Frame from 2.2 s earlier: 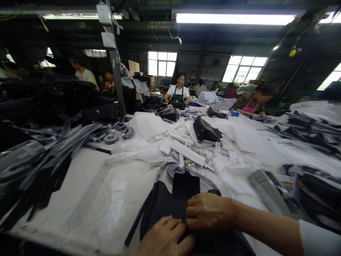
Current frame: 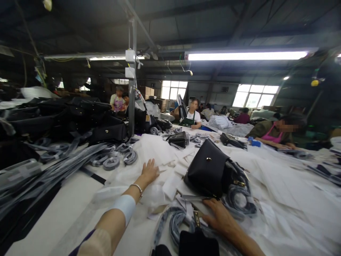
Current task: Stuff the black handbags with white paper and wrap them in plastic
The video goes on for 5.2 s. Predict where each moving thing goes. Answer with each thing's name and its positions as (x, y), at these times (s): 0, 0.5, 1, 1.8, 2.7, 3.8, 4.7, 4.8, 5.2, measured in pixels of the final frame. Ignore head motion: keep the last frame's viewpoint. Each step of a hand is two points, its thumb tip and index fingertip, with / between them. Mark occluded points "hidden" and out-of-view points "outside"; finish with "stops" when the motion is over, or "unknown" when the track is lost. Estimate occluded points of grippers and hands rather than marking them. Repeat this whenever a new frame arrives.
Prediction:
thin translucent white sheet: (153, 151) (151, 148) outside outside outside outside outside outside outside
left hand: (158, 174)/(158, 167) (156, 156)/(161, 152) outside outside outside outside outside outside outside
right hand: (205, 216)/(200, 202) (207, 210)/(205, 195) outside outside outside outside outside outside outside

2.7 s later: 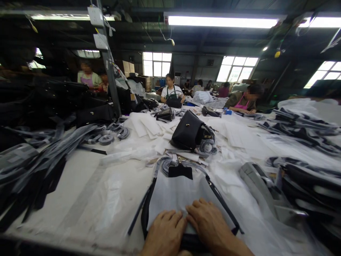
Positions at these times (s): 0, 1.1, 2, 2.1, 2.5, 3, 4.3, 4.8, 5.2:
black handbag with gold clasp: (182, 209) (182, 209) (182, 209) (182, 209) (182, 209) (182, 209) hidden (181, 202) (181, 204)
thin translucent white sheet: (181, 201) (183, 198) (185, 199) (185, 199) (183, 198) (184, 196) (187, 205) (181, 204) (181, 206)
left hand: (188, 246)/(187, 221) (190, 240)/(187, 217) (177, 226)/(187, 213) (180, 228)/(189, 214) (186, 238)/(191, 213) (187, 218)/(187, 218) (192, 198)/(192, 194) (182, 192)/(185, 190) (177, 187)/(177, 184)
right hand: (190, 215)/(190, 218) (191, 218)/(189, 221) (199, 221)/(187, 214) (197, 227)/(187, 215) (182, 202)/(180, 199) (177, 216)/(169, 199) unknown

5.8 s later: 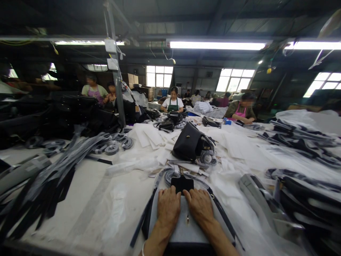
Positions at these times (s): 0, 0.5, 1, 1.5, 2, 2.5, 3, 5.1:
thin translucent white sheet: (185, 217) (186, 225) stops
left hand: (176, 193)/(176, 192) (173, 195)/(176, 186) (170, 196)/(177, 193) (179, 205)/(186, 204) (181, 228)/(191, 228) (184, 233)/(195, 226) (188, 245)/(196, 238) unknown
right hand: (187, 194)/(187, 196) (191, 190)/(195, 175) (191, 192)/(190, 202) (186, 205)/(188, 208) (189, 216)/(187, 215) (192, 217)/(188, 217) (194, 223)/(187, 223) unknown

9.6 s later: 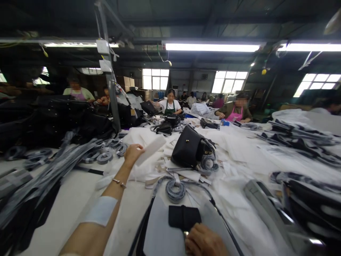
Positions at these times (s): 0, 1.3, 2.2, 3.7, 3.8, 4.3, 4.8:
white rectangular foam pad: (151, 150) (185, 245) outside hidden hidden hidden (187, 237)
left hand: (145, 149)/(142, 148) outside outside unknown
right hand: (190, 238)/(190, 247) outside/(199, 247) outside outside outside outside unknown

